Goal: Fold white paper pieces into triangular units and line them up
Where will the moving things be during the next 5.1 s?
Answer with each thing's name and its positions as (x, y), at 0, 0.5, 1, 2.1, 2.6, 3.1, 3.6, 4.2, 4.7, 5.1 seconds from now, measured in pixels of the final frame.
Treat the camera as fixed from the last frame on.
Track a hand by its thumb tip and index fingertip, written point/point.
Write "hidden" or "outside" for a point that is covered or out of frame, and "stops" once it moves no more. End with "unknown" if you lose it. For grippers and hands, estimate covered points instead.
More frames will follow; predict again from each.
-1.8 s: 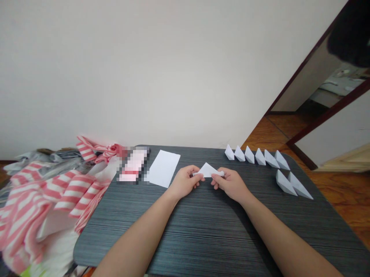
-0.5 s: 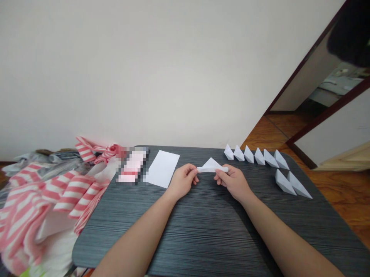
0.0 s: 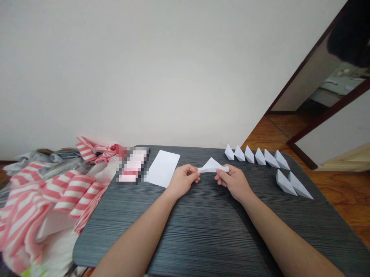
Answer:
folded white paper triangle: (212, 165) (211, 167) (210, 168) (209, 168) (209, 168) (210, 168) (206, 171) (204, 172) (210, 167) (206, 168)
left hand: (201, 173)/(198, 174) (199, 170)/(197, 172) (200, 170)/(197, 166) (201, 171)/(203, 175) (200, 170)/(203, 176) (202, 172)/(205, 175) (205, 177)/(207, 179) (205, 178)/(206, 180) (200, 170)/(202, 169) (200, 170)/(201, 171)
right hand: (218, 170)/(218, 177) (216, 172)/(216, 179) (216, 172)/(216, 179) (214, 174)/(215, 180) (214, 174)/(215, 180) (214, 173)/(216, 180) (211, 176)/(213, 182) (209, 178)/(211, 184) (214, 173)/(215, 181) (215, 172)/(216, 180)

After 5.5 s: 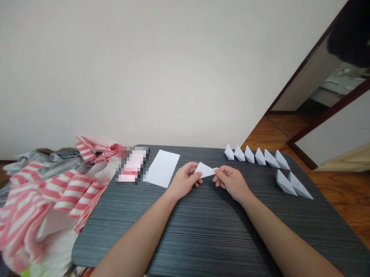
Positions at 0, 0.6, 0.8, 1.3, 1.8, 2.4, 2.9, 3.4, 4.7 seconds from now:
folded white paper triangle: (204, 170) (203, 171) (204, 172) (205, 172) (205, 173) (205, 176) (203, 178) stops
left hand: (202, 173)/(202, 168) (202, 174)/(203, 174) (202, 175)/(204, 175) (202, 175)/(204, 174) (202, 175)/(204, 175) (206, 179)/(208, 178) stops
right hand: (216, 170)/(216, 177) (215, 174)/(213, 169) (214, 177)/(212, 177) (216, 176)/(213, 176) (216, 175)/(214, 176) (216, 175)/(214, 177) (213, 180)/(210, 181) (215, 175)/(214, 173) (214, 177)/(211, 181)

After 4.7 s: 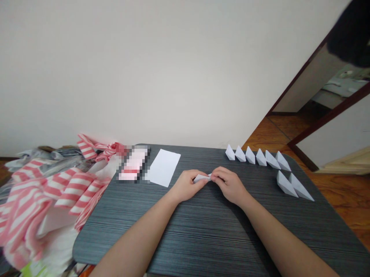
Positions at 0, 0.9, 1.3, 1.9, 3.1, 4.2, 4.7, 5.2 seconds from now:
folded white paper triangle: (202, 178) (201, 178) (201, 182) (199, 182) (200, 181) (207, 165) (209, 169) (208, 169)
left hand: (208, 180)/(210, 180) (205, 177)/(205, 179) (206, 178)/(208, 184) (205, 177)/(207, 181) (206, 179)/(208, 182) (200, 172)/(201, 175) stops
right hand: (214, 177)/(211, 182) (211, 178)/(211, 184) (211, 180)/(209, 186) (213, 180)/(208, 184) (210, 181)/(210, 188) (226, 166)/(219, 167) (219, 172)/(219, 168) (217, 172)/(218, 169)

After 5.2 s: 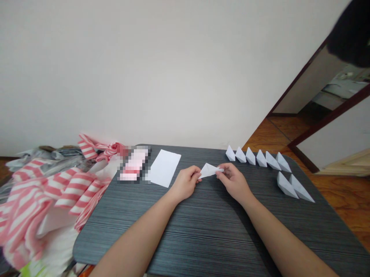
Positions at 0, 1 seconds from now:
folded white paper triangle: (209, 170) (204, 178)
left hand: (200, 173)/(203, 177) (207, 181)/(211, 181)
right hand: (218, 173)/(219, 170) (215, 177)/(213, 182)

